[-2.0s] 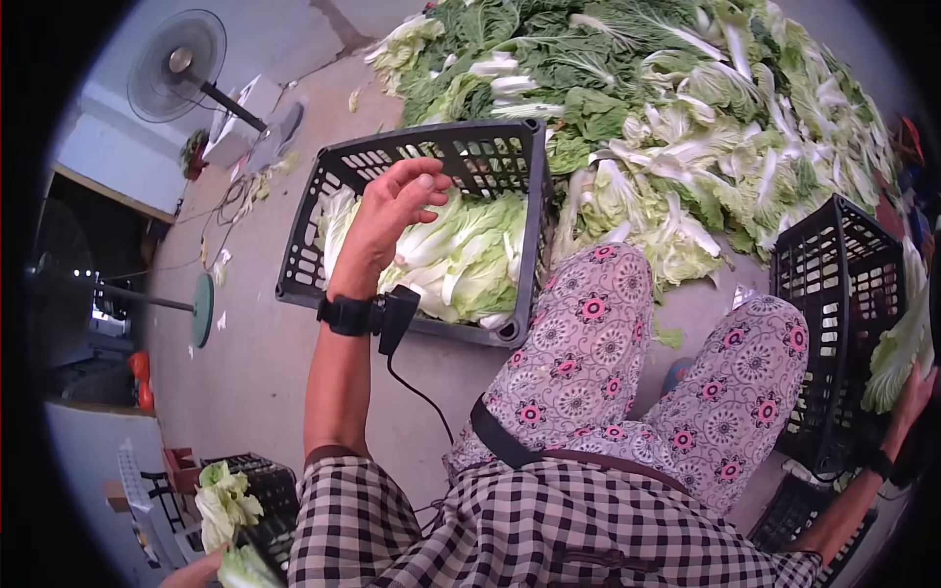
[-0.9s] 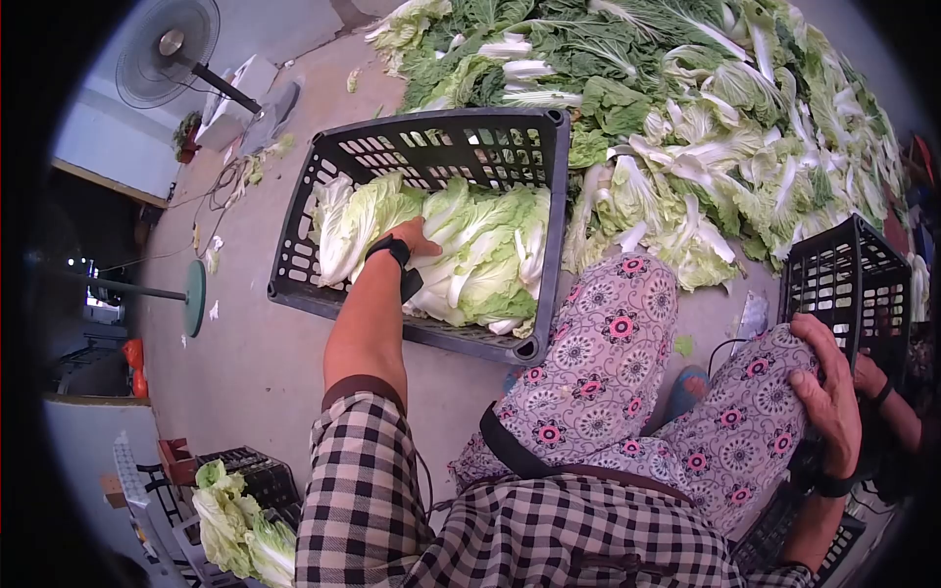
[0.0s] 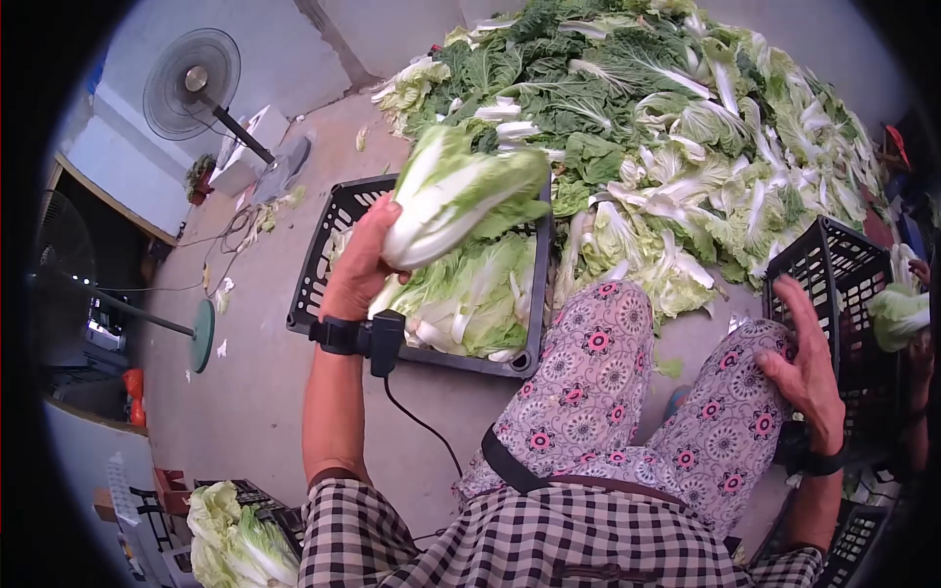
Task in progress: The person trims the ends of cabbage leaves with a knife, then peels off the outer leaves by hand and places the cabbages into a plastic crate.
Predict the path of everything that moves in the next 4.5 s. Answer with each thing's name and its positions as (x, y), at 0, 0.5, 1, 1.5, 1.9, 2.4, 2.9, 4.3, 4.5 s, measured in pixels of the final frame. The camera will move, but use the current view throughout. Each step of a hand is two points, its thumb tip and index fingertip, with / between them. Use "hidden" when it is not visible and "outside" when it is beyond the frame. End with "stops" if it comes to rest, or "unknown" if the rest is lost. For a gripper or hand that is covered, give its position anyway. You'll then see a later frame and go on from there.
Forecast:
large green-white napa cabbage: (459, 197) (715, 298) (697, 233) (871, 293) (870, 319) hidden hidden hidden hidden
slim pale napa cabbage: (523, 279) (523, 279) (523, 279) (523, 279) (523, 279) (523, 279) (523, 279) (521, 261) (506, 222)
left hand: (398, 204)/(417, 200) (655, 272)/(655, 219) (732, 312)/(715, 263) (651, 288)/(648, 266) (561, 261)/(558, 248) (478, 242)/(478, 231) (470, 260)/(463, 255) (524, 287)/(514, 264) (498, 231)/(496, 224)
right hand: (762, 358)/(783, 287) (720, 340)/(756, 241) (737, 348)/(753, 234) (881, 311)/(888, 291) (883, 325)/(899, 323) (855, 322)/(854, 303) (750, 365)/(754, 325) stops

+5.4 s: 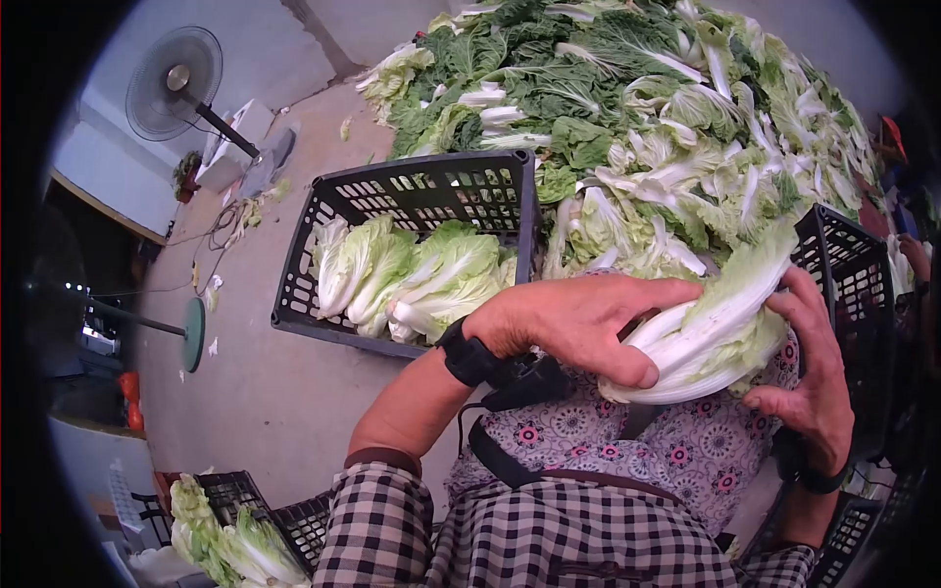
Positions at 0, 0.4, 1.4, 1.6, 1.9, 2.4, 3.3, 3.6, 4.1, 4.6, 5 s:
slim pale napa cabbage: (706, 331) (718, 348) (886, 338) (841, 360) (864, 326) (828, 342) hidden hidden hidden hidden hidden
loose-leafed napa cabbage: (445, 282) (445, 282) (445, 282) (445, 282) (445, 282) (445, 282) (445, 282) (445, 282) (466, 245) (510, 138) (699, 257)
left hand: (656, 391)/(693, 300) (663, 395)/(698, 308) (626, 234)/(642, 225) (617, 236)/(634, 228) (607, 232)/(626, 223) (595, 234)/(612, 224) (405, 178)/(415, 172) (390, 252)/(386, 244) (415, 306)/(410, 271) (440, 177)/(436, 130) (642, 242)/(661, 179)
right hand: (740, 404)/(773, 298) (784, 388)/(824, 295) (901, 349)/(903, 339) (856, 358)/(857, 344) (872, 336)/(876, 324) (841, 351)/(843, 336) (830, 342)/(832, 324) (829, 344)/(831, 335) (823, 341)/(834, 335) (824, 339)/(832, 331) (841, 333)/(842, 315)

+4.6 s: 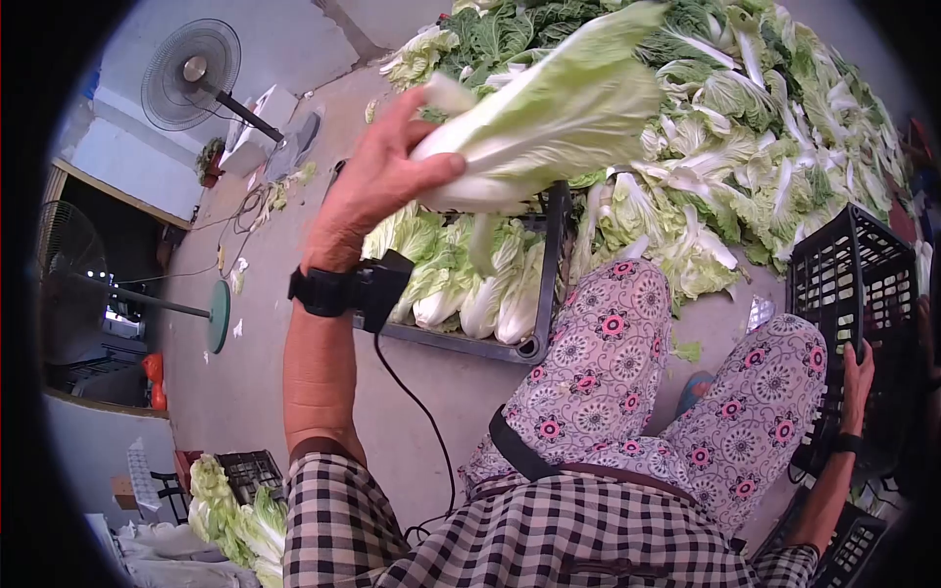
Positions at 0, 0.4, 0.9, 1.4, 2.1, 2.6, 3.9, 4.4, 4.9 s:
loose-leafed napa cabbage: (537, 125) (742, 261) (738, 339) (746, 358) (760, 333) (763, 348) (752, 342) (869, 316) (907, 410)
left hand: (463, 165)/(459, 115) (676, 239)/(697, 172) (700, 296)/(760, 241) (727, 339)/(800, 273) (746, 370)/(777, 231) (755, 400)/(801, 265) (770, 370)/(768, 244) (700, 210)/(692, 157) (416, 215)/(414, 214)
right hand: (850, 345)/(858, 337) (867, 343)/(870, 323) (763, 388)/(788, 276) (753, 393)/(770, 284) (776, 413)/(770, 299) (772, 424)/(764, 313) (771, 404)/(760, 317) (896, 378)/(906, 326) (916, 410)/(919, 411)

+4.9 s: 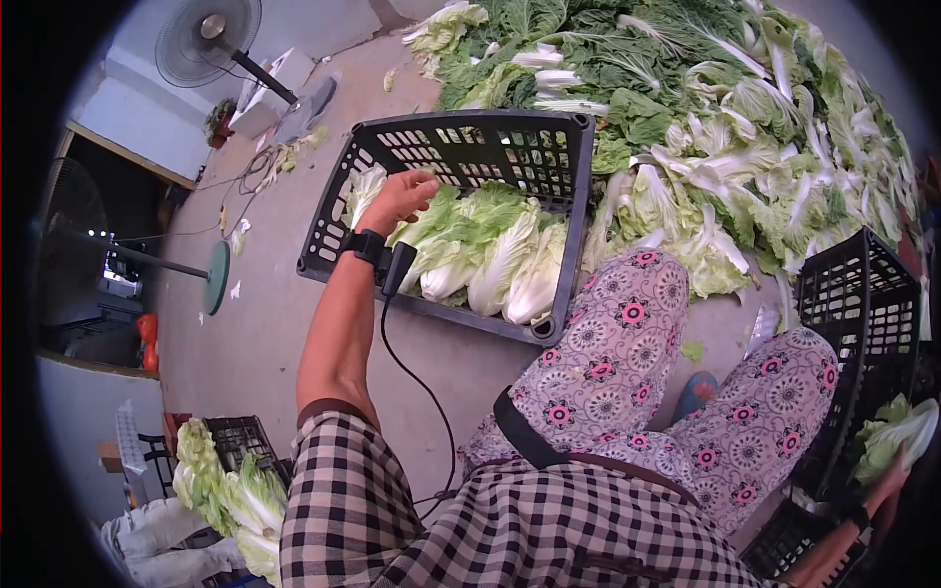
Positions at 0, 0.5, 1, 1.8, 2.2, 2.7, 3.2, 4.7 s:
whitish napa cabbage: (362, 194) (362, 194) (388, 167) (463, 73) (733, 240) (798, 238) (765, 255) (747, 279)
left hand: (436, 182)/(433, 181) (382, 227)/(360, 223) (377, 239)/(360, 239) (389, 125)/(418, 127) (740, 180)/(746, 201) (817, 274)/(779, 206) (777, 281)/(769, 234) (803, 285)/(785, 231)
right hand: (907, 439)/(908, 441) (908, 392)/(911, 376) (891, 365)/(892, 350) (870, 346)/(875, 323) (805, 353)/(859, 267) (842, 305)/(849, 272) (828, 306)/(833, 256) (817, 335)/(815, 256)

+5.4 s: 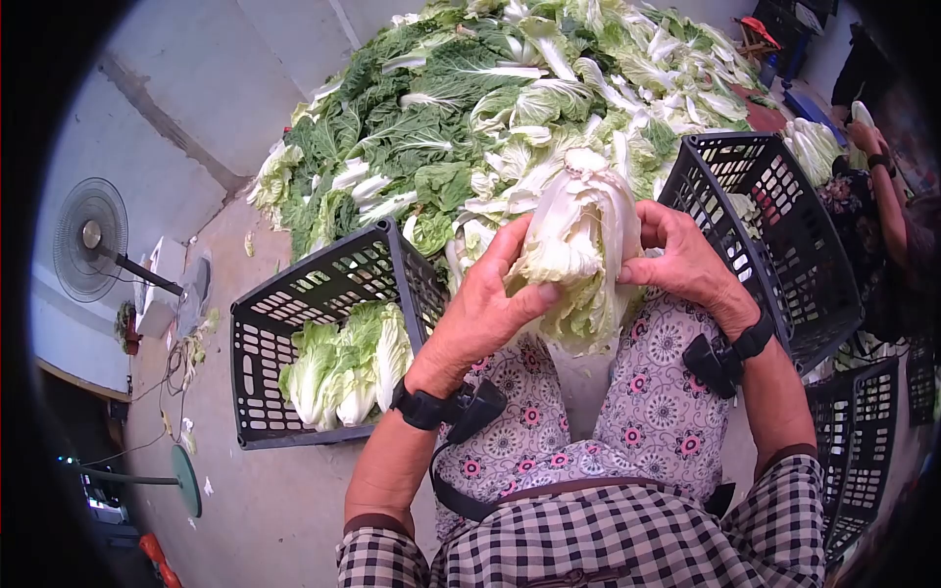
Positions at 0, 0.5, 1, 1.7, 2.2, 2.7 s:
whitish napa cabbage: (581, 247) (572, 248) (567, 246) (563, 216) (818, 210) hidden
left hand: (569, 291)/(544, 212) (568, 290)/(540, 222) (548, 278)/(526, 225) (572, 257)/(538, 203) (323, 260)/(325, 250) (304, 321)/(301, 319)
right hand: (616, 275)/(616, 228) (607, 281)/(611, 231) (608, 282)/(607, 234) (614, 273)/(610, 191) (851, 232)/(854, 222) (818, 225)/(813, 207)

